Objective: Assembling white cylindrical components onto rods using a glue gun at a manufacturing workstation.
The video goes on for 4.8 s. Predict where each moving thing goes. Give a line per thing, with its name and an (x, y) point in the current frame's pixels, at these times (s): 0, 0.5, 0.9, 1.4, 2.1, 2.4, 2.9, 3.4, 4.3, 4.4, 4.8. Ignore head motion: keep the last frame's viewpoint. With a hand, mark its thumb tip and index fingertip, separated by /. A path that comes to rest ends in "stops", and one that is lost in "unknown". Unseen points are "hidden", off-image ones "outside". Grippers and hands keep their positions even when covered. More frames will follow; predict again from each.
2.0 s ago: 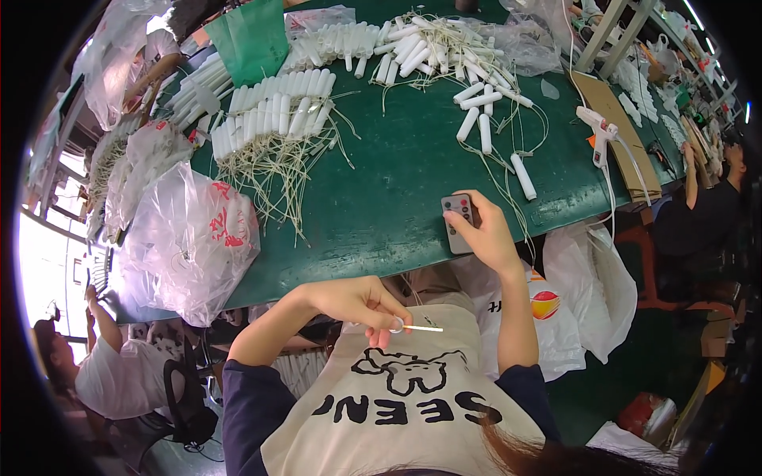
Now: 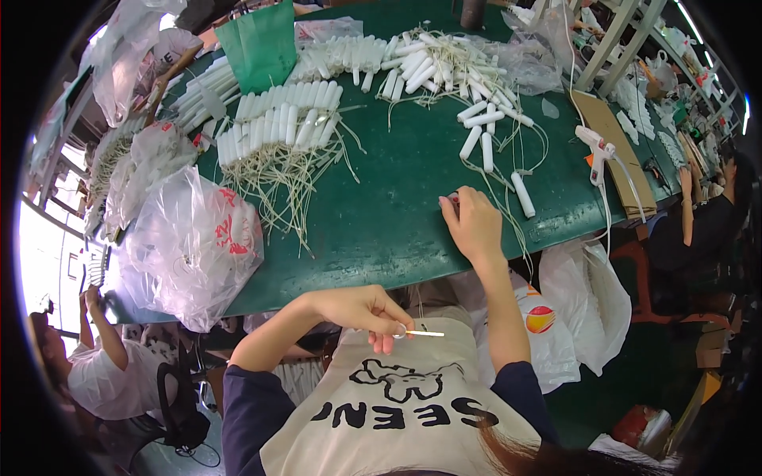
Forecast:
white candle tube with string: (399, 331) (412, 300) (461, 265) (477, 256) (454, 278) (451, 266) (486, 259) (386, 205) (250, 93) (251, 96) hidden
LED test wire with brass strip: (424, 332) (428, 283) (405, 248) (383, 215) stops
yellow and black battery: hidden hidden (452, 257) (448, 254) (441, 248) (438, 246) (402, 226) (352, 199) hidden hidden hidden
left hand: (402, 330)/(411, 338) (399, 292)/(412, 299) (411, 209)/(415, 211) (437, 200)/(438, 204) (454, 243)/(429, 280) (452, 218)/(441, 261) (441, 216)/(435, 243) (386, 206)/(389, 202) (254, 97)/(240, 99) (255, 100)/(241, 101) (262, 76)/(250, 79)
right hand: (442, 203)/(457, 206) (441, 245)/(438, 224) (451, 279)/(448, 267) (475, 267)/(478, 252) (469, 289)/(465, 266) (475, 283)/(467, 258) (494, 270)/(500, 249) (439, 271)/(451, 238) (458, 237)/(460, 233) stops

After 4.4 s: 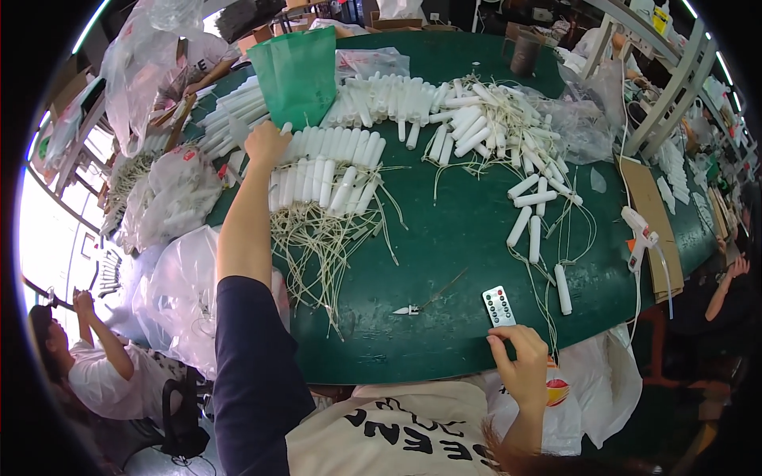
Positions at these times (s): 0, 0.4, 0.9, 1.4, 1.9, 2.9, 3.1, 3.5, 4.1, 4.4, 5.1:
yellow and black battery: hidden hidden (516, 189) (513, 187) (411, 206) (457, 202) (478, 222) (456, 283) (467, 185) (488, 211) (497, 275)
white candle tube with string: (523, 186) (523, 186) (527, 184) (534, 189) (437, 233) (473, 202) (497, 238) (461, 312) (493, 193) (518, 237) (522, 303)
white candle tube with string: (562, 289) (562, 289) (562, 289) (562, 289) (554, 288) (646, 306) (611, 307) (669, 343) (605, 303) (588, 308) (629, 353)
left hand: (288, 137)/(272, 136) (297, 113)/(283, 114) (522, 198)/(516, 189) (524, 199)/(503, 194) (439, 231)/(416, 234) (468, 216)/(451, 214) (495, 238)/(475, 243) (459, 315)/(442, 307) (492, 196)/(475, 209) (512, 238)/(492, 246) (507, 308)/(492, 299)
right hand: (495, 339)/(497, 335) (493, 345)/(496, 340) (497, 353)/(500, 349) (540, 341)/(542, 337) (551, 295)/(562, 288) (638, 311)/(641, 305) (601, 303)/(608, 300) (662, 356)/(658, 345) (591, 298)/(599, 301) (572, 304)/(583, 306) (551, 297)/(550, 284)

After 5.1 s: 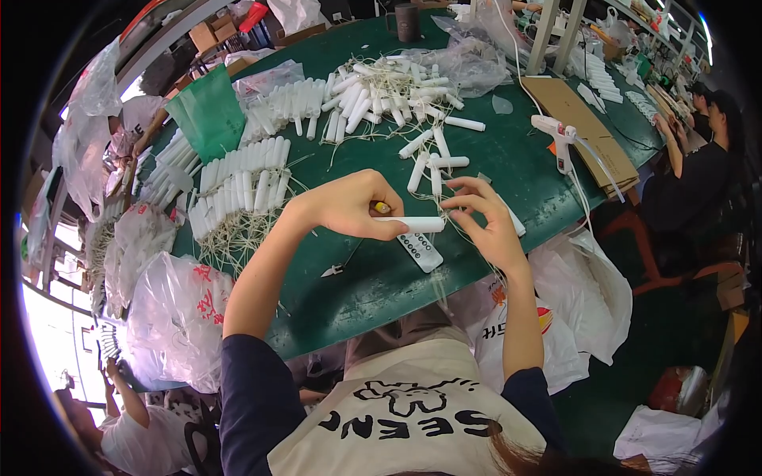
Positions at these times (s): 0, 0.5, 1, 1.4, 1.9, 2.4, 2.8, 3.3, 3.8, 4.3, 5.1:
yellow and black battery: (380, 207) (380, 186) (400, 194) (402, 194) (408, 183) (428, 178) (439, 183) (442, 191) (447, 182) stops
white candle tube with string: (412, 224) (419, 189) (437, 195) (439, 193) (438, 181) (458, 175) (463, 184) (465, 187) (472, 179) (475, 179) (461, 191)
left hand: (398, 233)/(389, 232) (406, 200)/(395, 205) (423, 205)/(411, 209) (427, 205)/(415, 206) (431, 192)/(412, 194) (452, 187)/(434, 195) (458, 194)/(440, 195) (459, 203)/(441, 205) (466, 190)/(446, 195) (465, 191)/(448, 198) (469, 203)/(459, 205)
right hand: (456, 215)/(448, 202) (463, 206)/(463, 194) (474, 186)/(484, 181) (475, 187)/(478, 181) (477, 196)/(482, 195) (482, 196)/(487, 192) (473, 202)/(479, 199) (490, 199)/(497, 199) (486, 200)/(490, 197) (492, 201)/(500, 196) (482, 200)/(486, 195)

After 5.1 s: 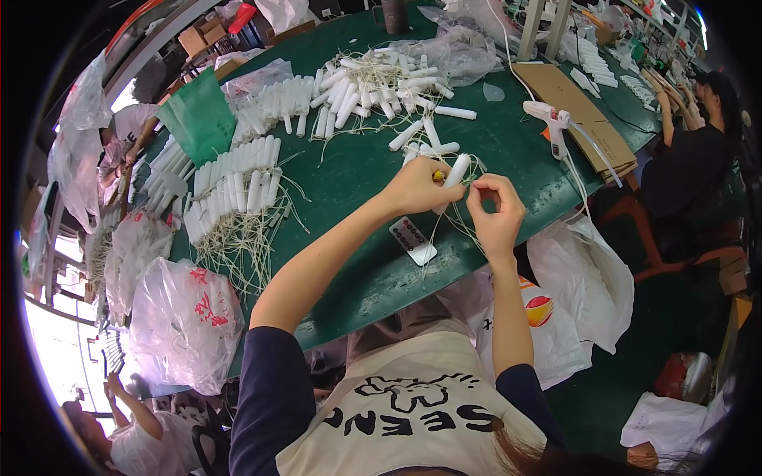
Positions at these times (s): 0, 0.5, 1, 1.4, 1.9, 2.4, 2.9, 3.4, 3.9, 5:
yellow and black battery: (438, 176) (422, 159) (412, 161) (417, 153) (358, 135) (358, 215) (361, 312) hidden hidden (380, 268)
white candle tube with string: (452, 181) (434, 160) (428, 163) (430, 156) (386, 130) (433, 318) (483, 314) (411, 315) (415, 311) (411, 288)
left hand: (461, 193)/(451, 195) (447, 166)/(437, 177) (443, 162)/(434, 176) (445, 159)/(430, 169) (408, 141)/(407, 143) (399, 334)/(430, 329) (395, 317)/(405, 254) (375, 276)/(387, 227) (386, 274)/(401, 245) (383, 256)/(389, 223)
right hand: (475, 190)/(478, 184) (478, 191)/(481, 187) (485, 189)/(488, 185) (483, 191)/(482, 180) (489, 203)/(488, 193) (462, 275)/(423, 273) (477, 361)/(452, 319) (419, 345)/(409, 316) (417, 331)/(412, 302) (417, 310)/(412, 285)

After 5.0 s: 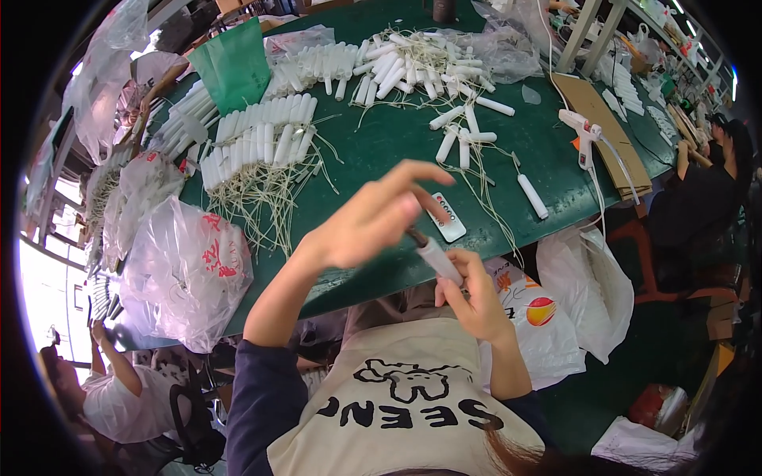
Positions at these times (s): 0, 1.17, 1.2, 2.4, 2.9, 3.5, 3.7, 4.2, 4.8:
small gray remote control: (446, 218) (446, 218) (446, 218) (446, 218) (446, 218) (437, 223) (472, 228) (477, 249) (428, 206)
LED test wire with brass strip: hidden (440, 213) (448, 216) (380, 270) (442, 304) (444, 299) (440, 300) (446, 298) (426, 309)
yellow and black battery: (417, 236) (436, 232) (436, 232) hidden hidden hidden hidden hidden hidden
white candle tube with string: (439, 262) (447, 250) (447, 250) (440, 265) (420, 300) (410, 299) (407, 297) (407, 296) (405, 312)
left hand: (429, 220)/(437, 190) (421, 219)/(420, 224) (422, 220)/(421, 224) (428, 255)/(446, 263) (420, 303)/(433, 310) (411, 299)/(424, 307) (407, 297)/(419, 305) (403, 296)/(416, 304) (400, 312)/(413, 320)
right hand: (443, 284)/(441, 259) (448, 270)/(448, 248) (448, 270)/(448, 248) (446, 282)/(444, 260) (449, 234)/(455, 225) (441, 230)/(452, 215) (463, 234)/(468, 221) (482, 235)/(477, 256) (431, 202)/(440, 201)

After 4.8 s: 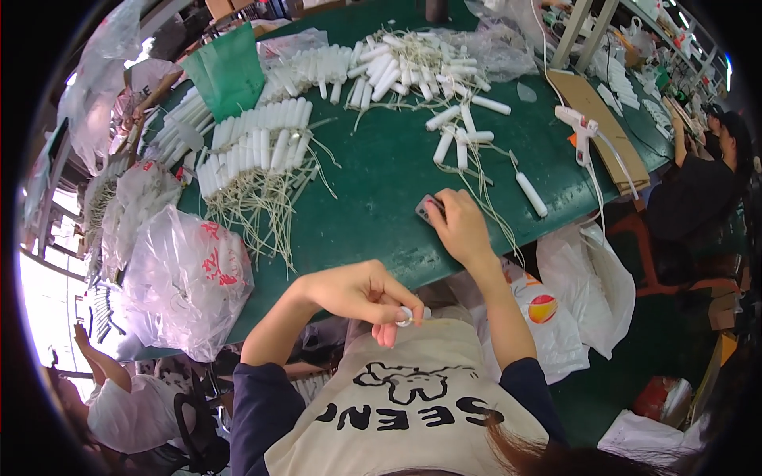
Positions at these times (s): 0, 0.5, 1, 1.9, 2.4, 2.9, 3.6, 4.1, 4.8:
LED test wire with brass strip: (431, 313) (402, 259) (402, 208) (385, 217) (374, 222) stops
yellow and black battery: hidden hidden (434, 234) (419, 236) (417, 239) (342, 189) (253, 133) hidden hidden
white candle tube with string: (410, 315) (391, 272) (453, 247) (454, 241) (427, 250) (443, 229) (262, 140) hidden hidden
left hand: (405, 316)/(417, 323) (372, 269)/(387, 277) (399, 214)/(397, 209) (420, 210)/(425, 247) (422, 218)/(419, 250) (399, 214)/(406, 229) (272, 129)/(251, 151) (244, 101)/(224, 124) (239, 122)/(222, 125)
right hand: (431, 205)/(440, 204) (418, 246)/(416, 220) (451, 255)/(454, 239) (473, 249)/(464, 231) (437, 256)/(424, 244) (450, 242)/(451, 225) (425, 256)/(428, 245) (451, 248)/(455, 245) (452, 243)/(455, 244)

